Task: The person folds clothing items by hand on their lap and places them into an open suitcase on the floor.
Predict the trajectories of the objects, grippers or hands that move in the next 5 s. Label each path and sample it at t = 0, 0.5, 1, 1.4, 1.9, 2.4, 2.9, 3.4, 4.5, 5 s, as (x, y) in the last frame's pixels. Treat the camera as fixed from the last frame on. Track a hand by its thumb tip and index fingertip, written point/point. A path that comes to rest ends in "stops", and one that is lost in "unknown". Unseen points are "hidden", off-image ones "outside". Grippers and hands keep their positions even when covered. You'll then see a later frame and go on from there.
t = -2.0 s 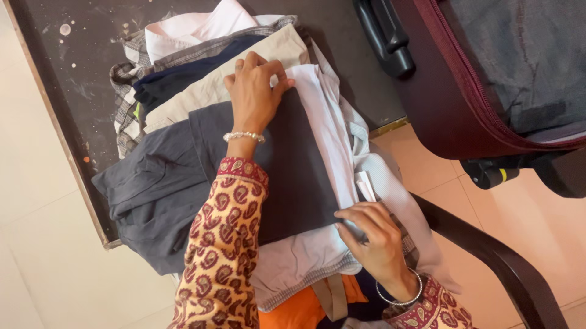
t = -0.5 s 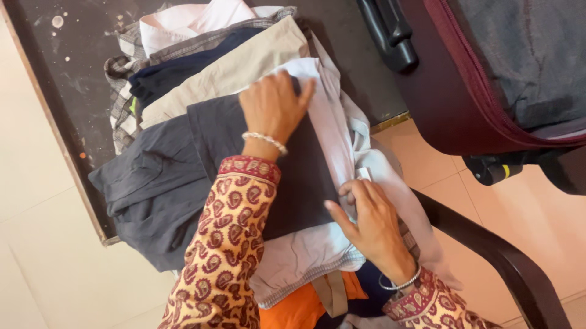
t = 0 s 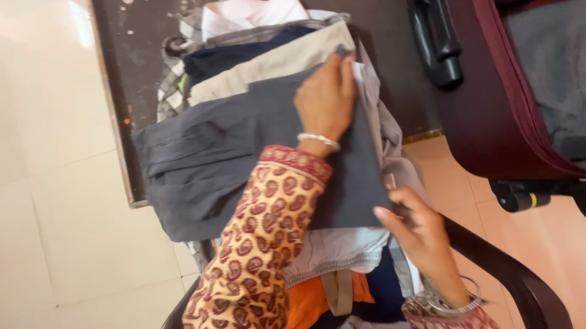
dark gray t-shirt: (261, 155) (363, 170) (288, 168) (274, 169) (269, 172) (277, 174) (271, 176) (273, 173) (277, 169) (273, 172)
left hand: (349, 60)/(341, 71) (492, 72)/(483, 98) (255, 91)/(266, 99) (231, 114)/(218, 101) (228, 120)/(229, 106) (277, 144)/(279, 114) (307, 139)/(307, 119) (332, 111)/(325, 108) (366, 125)/(365, 100) (294, 142)/(285, 114)
right hand: (377, 213)/(383, 209) (494, 248)/(519, 247) (253, 247)/(247, 227) (221, 245)/(210, 228) (217, 244)/(208, 235) (223, 292)/(212, 245) (317, 261)/(328, 254) (339, 253)/(343, 247) (305, 284)/(304, 236) (301, 234)/(303, 194)

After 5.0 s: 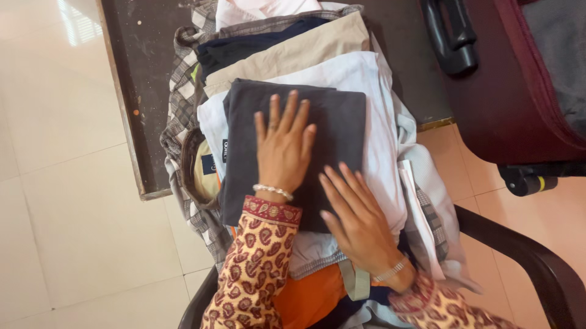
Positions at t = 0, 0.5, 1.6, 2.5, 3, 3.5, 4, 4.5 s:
dark gray t-shirt: (295, 157) (295, 157) (295, 157) (295, 157) (294, 148) (298, 137) (240, 34) (279, 160)
left hand: (313, 126)/(304, 99) (299, 109)/(288, 83) (275, 148)/(262, 122) (291, 95)/(271, 79) (361, 103)/(346, 106) (279, 60)/(283, 79) (140, 69)/(160, 52) (252, 228)/(260, 226)
right hand: (320, 216)/(323, 177) (301, 219)/(300, 173) (310, 164)/(314, 124) (315, 209)/(315, 189) (345, 197)/(365, 177) (336, 186)/(343, 164) (361, 41)/(344, 17) (386, 192)/(351, 185)

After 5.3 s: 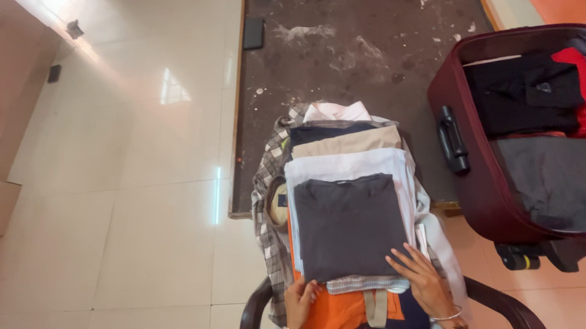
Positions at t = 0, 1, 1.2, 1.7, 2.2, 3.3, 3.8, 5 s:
dark gray t-shirt: (351, 228) (360, 219) stops
left hand: (313, 280)/(318, 280) (324, 196)/(303, 177) (322, 194)/(302, 175) (346, 232)/(323, 212) (338, 215)/(322, 193) (331, 244)/(318, 222) (328, 247)/(320, 227) (402, 300)/(398, 279)
right hand: (414, 273)/(390, 257) (316, 300)/(309, 271) (315, 299)/(307, 271) (320, 301)/(308, 276) (326, 311)/(321, 296) (422, 226)/(412, 200) (422, 246)/(421, 222) (356, 243)/(366, 208)

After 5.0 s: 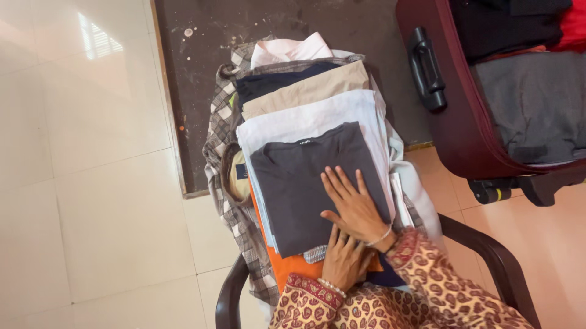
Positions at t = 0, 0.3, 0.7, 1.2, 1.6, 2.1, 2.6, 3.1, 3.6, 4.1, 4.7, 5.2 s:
dark gray t-shirt: (316, 190) (316, 190) (316, 190) (316, 190) (316, 190) (316, 190) (316, 190) (316, 190) (321, 179) stops
left hand: (372, 251)/(367, 232) (377, 252)/(371, 227) (353, 241)/(348, 223) (340, 244)/(334, 225) (317, 248)/(309, 233) (317, 250)/(312, 231) (317, 212)/(293, 190) (319, 210)/(295, 188) (294, 250)/(288, 235) (272, 250)/(277, 237) (306, 181)/(279, 161) (301, 169)/(284, 145)
right hand: (321, 208)/(326, 170) (308, 163)/(317, 130) (306, 190)/(308, 150) (270, 176)/(274, 138) (271, 229)/(272, 183) (255, 173)/(259, 138) (316, 217)/(320, 183) (380, 200)/(384, 167) (385, 225)/(384, 210) (393, 217)/(384, 209) (301, 263)/(291, 232) (303, 263)/(294, 235)

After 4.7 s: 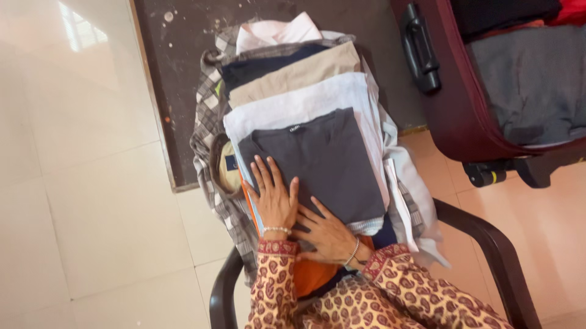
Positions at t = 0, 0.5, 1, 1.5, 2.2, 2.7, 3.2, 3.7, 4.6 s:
left hand: (296, 177)/(267, 157) (291, 164)/(272, 141) (335, 151)/(313, 125) (357, 161)/(357, 139) (352, 185)/(342, 157) (275, 224)/(257, 212) (272, 245)/(260, 242) (282, 239)/(267, 230) (281, 240)/(273, 224)
right hand: (293, 260)/(283, 228) (295, 260)/(286, 231) (296, 254)/(288, 230) (335, 238)/(336, 207) (336, 237)/(336, 211) (334, 239)/(332, 209) (288, 253)/(279, 216) (294, 248)/(279, 219) (327, 244)/(321, 243)

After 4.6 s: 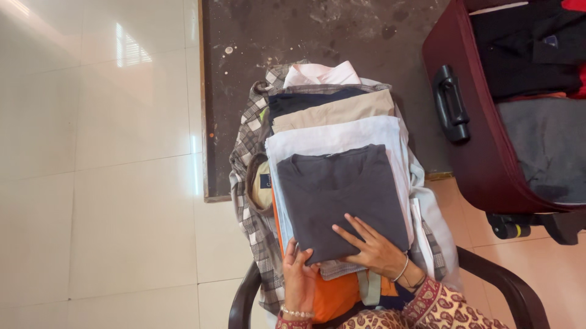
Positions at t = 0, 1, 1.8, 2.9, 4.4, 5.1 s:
dark gray t-shirt: (341, 203) (329, 175) (340, 182) stops
left hand: (308, 250)/(299, 234) (288, 234)/(307, 211) (282, 236)/(273, 218) (318, 164)/(306, 143) (371, 163)/(366, 140) (376, 156)/(368, 137)
right hand: (351, 261)/(345, 259) (389, 184)/(372, 132) (384, 206)/(390, 177) (331, 183)/(333, 160) (359, 220)/(374, 187) (370, 257)/(376, 224)

